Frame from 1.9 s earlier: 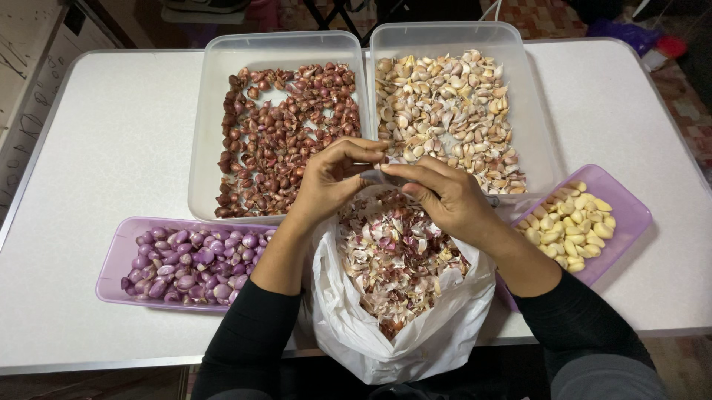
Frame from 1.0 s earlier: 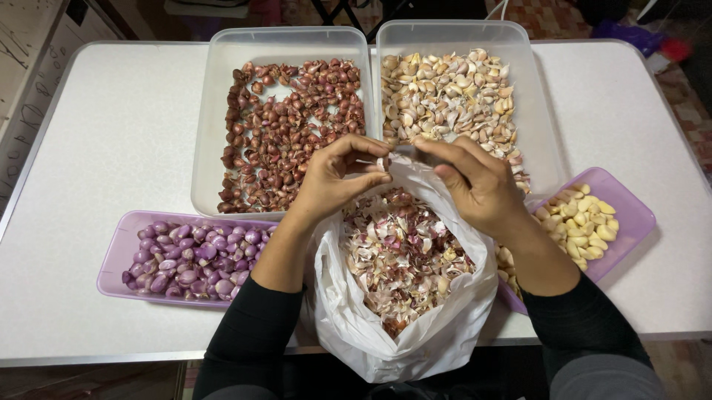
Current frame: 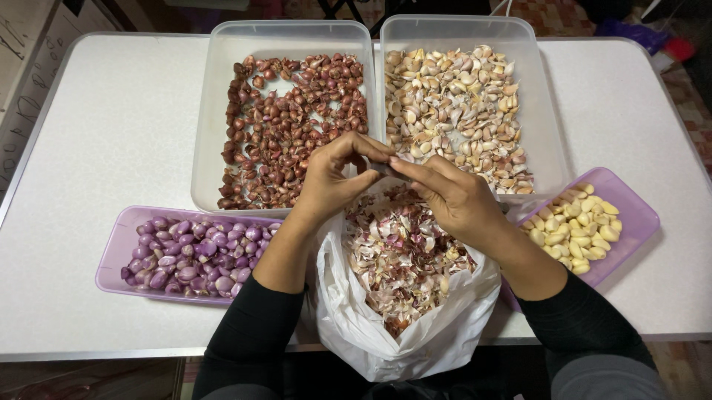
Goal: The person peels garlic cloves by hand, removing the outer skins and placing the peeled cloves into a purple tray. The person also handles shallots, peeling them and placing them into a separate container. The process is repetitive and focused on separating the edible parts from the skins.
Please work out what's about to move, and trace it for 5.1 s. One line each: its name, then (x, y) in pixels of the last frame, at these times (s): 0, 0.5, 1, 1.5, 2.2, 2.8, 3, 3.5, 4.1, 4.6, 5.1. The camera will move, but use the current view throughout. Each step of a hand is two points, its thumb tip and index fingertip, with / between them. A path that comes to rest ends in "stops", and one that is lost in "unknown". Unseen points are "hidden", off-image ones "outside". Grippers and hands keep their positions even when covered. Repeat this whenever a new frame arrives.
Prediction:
small paring knife: (405, 177) (428, 158) (434, 206) (425, 166) (422, 186) (412, 180) (420, 175) (418, 172) (421, 176) (412, 173) (409, 172)
left hand: (379, 169)/(379, 158) (382, 178)/(387, 168) (360, 195)/(370, 180) (372, 164)/(372, 158) (384, 171)/(387, 148) (383, 164)/(379, 156) (378, 152)/(375, 144) (388, 166)/(389, 154) (385, 163)/(389, 141) (388, 158)/(380, 151) (390, 161)/(380, 152)
right hand: (414, 189)/(393, 163) (426, 171)/(416, 142) (407, 211)/(379, 186) (423, 173)/(415, 148) (407, 195)/(401, 152) (411, 188)/(396, 162) (413, 184)/(402, 153) (411, 180)/(396, 153) (412, 185)/(400, 149) (410, 182)/(398, 155) (409, 180)/(400, 157)

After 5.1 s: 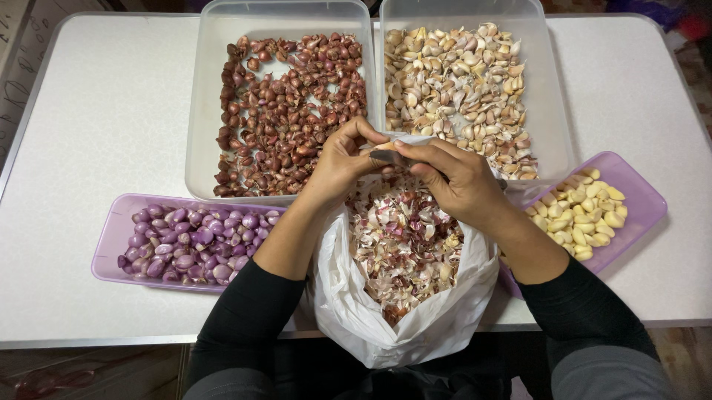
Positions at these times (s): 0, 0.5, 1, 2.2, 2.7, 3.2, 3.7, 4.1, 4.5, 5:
small paring knife: (409, 162) (412, 161) (422, 150) (414, 162) (414, 160) (416, 158) (451, 132) (419, 184) (421, 165) (415, 160)
left hand: (391, 151)/(380, 142) (389, 161)/(383, 144) (392, 168)/(394, 148) (387, 154)/(386, 143) (388, 160)/(387, 146) (394, 164)/(392, 141) (394, 167)/(397, 137) (384, 151)/(381, 124) (386, 149)/(380, 136) (392, 154)/(386, 143)
right hand: (409, 171)/(400, 147) (412, 170)/(402, 151) (421, 156)/(417, 136) (412, 172)/(401, 148) (412, 169)/(403, 147) (414, 167)/(406, 145) (447, 138)/(446, 117) (408, 195)/(398, 174) (411, 174)/(400, 145) (412, 170)/(401, 150)

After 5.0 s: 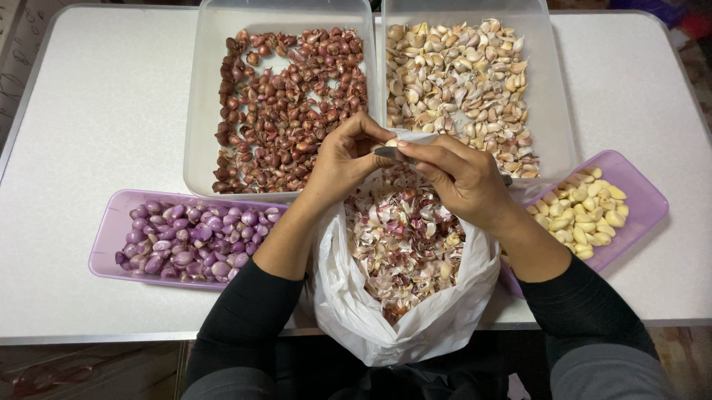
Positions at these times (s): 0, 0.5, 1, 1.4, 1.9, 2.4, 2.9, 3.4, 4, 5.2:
small paring knife: (416, 158) (447, 129) (432, 165) (418, 165) (414, 162) (421, 162) (441, 137) (432, 165) (428, 161) (427, 160)
garlic clove: (392, 143) (401, 151) (392, 143) (392, 144) (390, 143) (392, 143) (391, 145) (370, 117) (393, 146) (393, 169)
left hand: (393, 152)/(386, 141) (400, 164)/(400, 142) (392, 152)/(386, 133) (392, 155)/(384, 135) (390, 155)/(381, 134) (389, 155)/(390, 134) (387, 158)/(393, 132) (366, 129)/(372, 108) (389, 156)/(390, 138) (390, 176)/(391, 162)
right hand: (413, 169)/(402, 148) (442, 134)/(438, 112) (417, 178)/(407, 154) (414, 173)/(401, 150) (412, 172)/(398, 148) (417, 172)/(402, 149) (438, 143)/(431, 119) (430, 173)/(413, 152) (420, 171)/(411, 140) (426, 172)/(416, 147)

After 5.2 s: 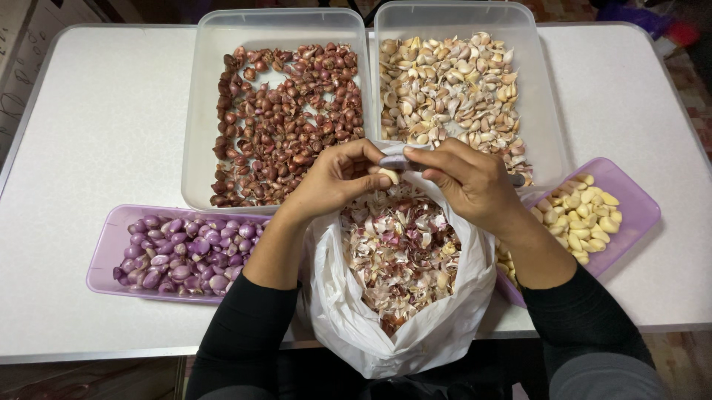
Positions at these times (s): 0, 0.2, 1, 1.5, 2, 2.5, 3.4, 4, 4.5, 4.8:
small paring knife: (421, 166) (423, 168) (425, 182) (411, 171) (412, 168) (414, 180) (416, 169) (414, 165) (412, 169) (412, 171)
garlic clove: (388, 174) (381, 155) (363, 128) (366, 130) (364, 131) (373, 133) (388, 154) (392, 149) stops
left hand: (385, 181)/(386, 168) (381, 162)/(382, 148) (361, 136)/(360, 118) (363, 136)/(363, 119) (363, 135)/(364, 117) (370, 138)/(370, 121) (385, 168)/(394, 148) (388, 160)/(386, 142) (385, 160)/(384, 134) (386, 160)/(387, 132)
right hand: (421, 177)/(410, 153) (421, 178)/(411, 154) (408, 195)/(402, 173) (418, 182)/(396, 158) (421, 177)/(402, 150) (408, 191)/(388, 165) (411, 181)/(404, 151) (413, 179)/(402, 151) (410, 184)/(399, 155) (409, 184)/(398, 154)

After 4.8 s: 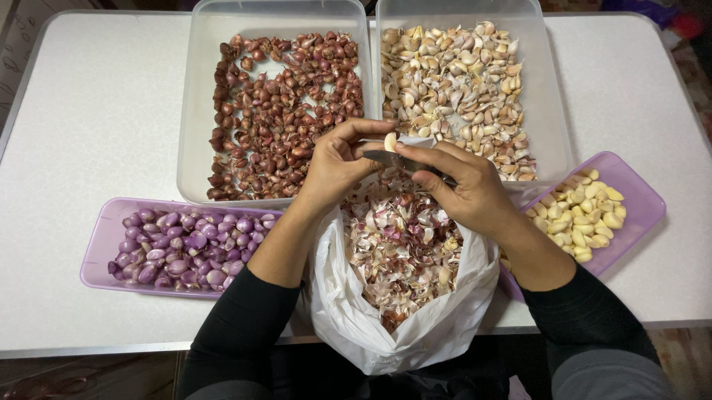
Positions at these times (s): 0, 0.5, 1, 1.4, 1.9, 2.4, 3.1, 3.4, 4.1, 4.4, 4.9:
small paring knife: (414, 166) (410, 166) (430, 154) (421, 180) (416, 165) (418, 164) (414, 160) (417, 157) (423, 160) (447, 126) (420, 164)
garlic clove: (390, 142) (389, 146) (389, 143) (377, 130) (385, 140) (391, 144) (388, 147) (389, 147) (385, 140) (347, 111) (378, 131)
left hand: (387, 155)/(388, 126) (387, 162)/(388, 131) (386, 157)/(386, 126) (377, 144)/(373, 116) (385, 151)/(382, 126) (385, 156)/(384, 134) (390, 159)/(383, 142) (394, 161)/(381, 146) (385, 147)/(378, 130) (348, 119)/(340, 105) (375, 137)/(370, 119)
right hand: (410, 179)/(400, 148) (412, 182)/(400, 153) (424, 167)/(418, 140) (409, 196)/(398, 164) (410, 179)/(402, 146) (412, 177)/(405, 137) (411, 174)/(396, 145) (414, 170)/(402, 140) (419, 172)/(415, 134) (443, 136)/(442, 107) (413, 174)/(407, 134)

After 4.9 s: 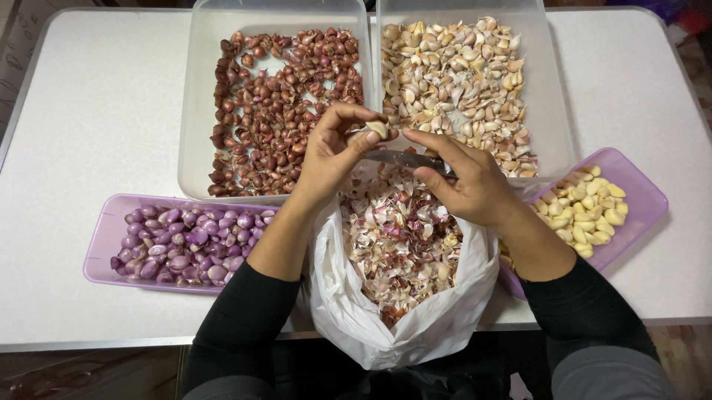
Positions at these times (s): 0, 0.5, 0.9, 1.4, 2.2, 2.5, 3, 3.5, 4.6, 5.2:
garlic clove: (378, 129) (386, 141) (391, 144) (391, 145) (390, 144) (390, 144) (392, 146) (389, 144) (392, 144) (386, 136)
left hand: (376, 135)/(371, 117) (383, 151)/(382, 133) (386, 155)/(384, 135) (387, 155)/(386, 133) (385, 156)/(389, 136) (384, 155)/(388, 135) (388, 156)/(391, 135) (383, 155)/(384, 136) (389, 155)/(387, 136) (381, 140)/(379, 126)

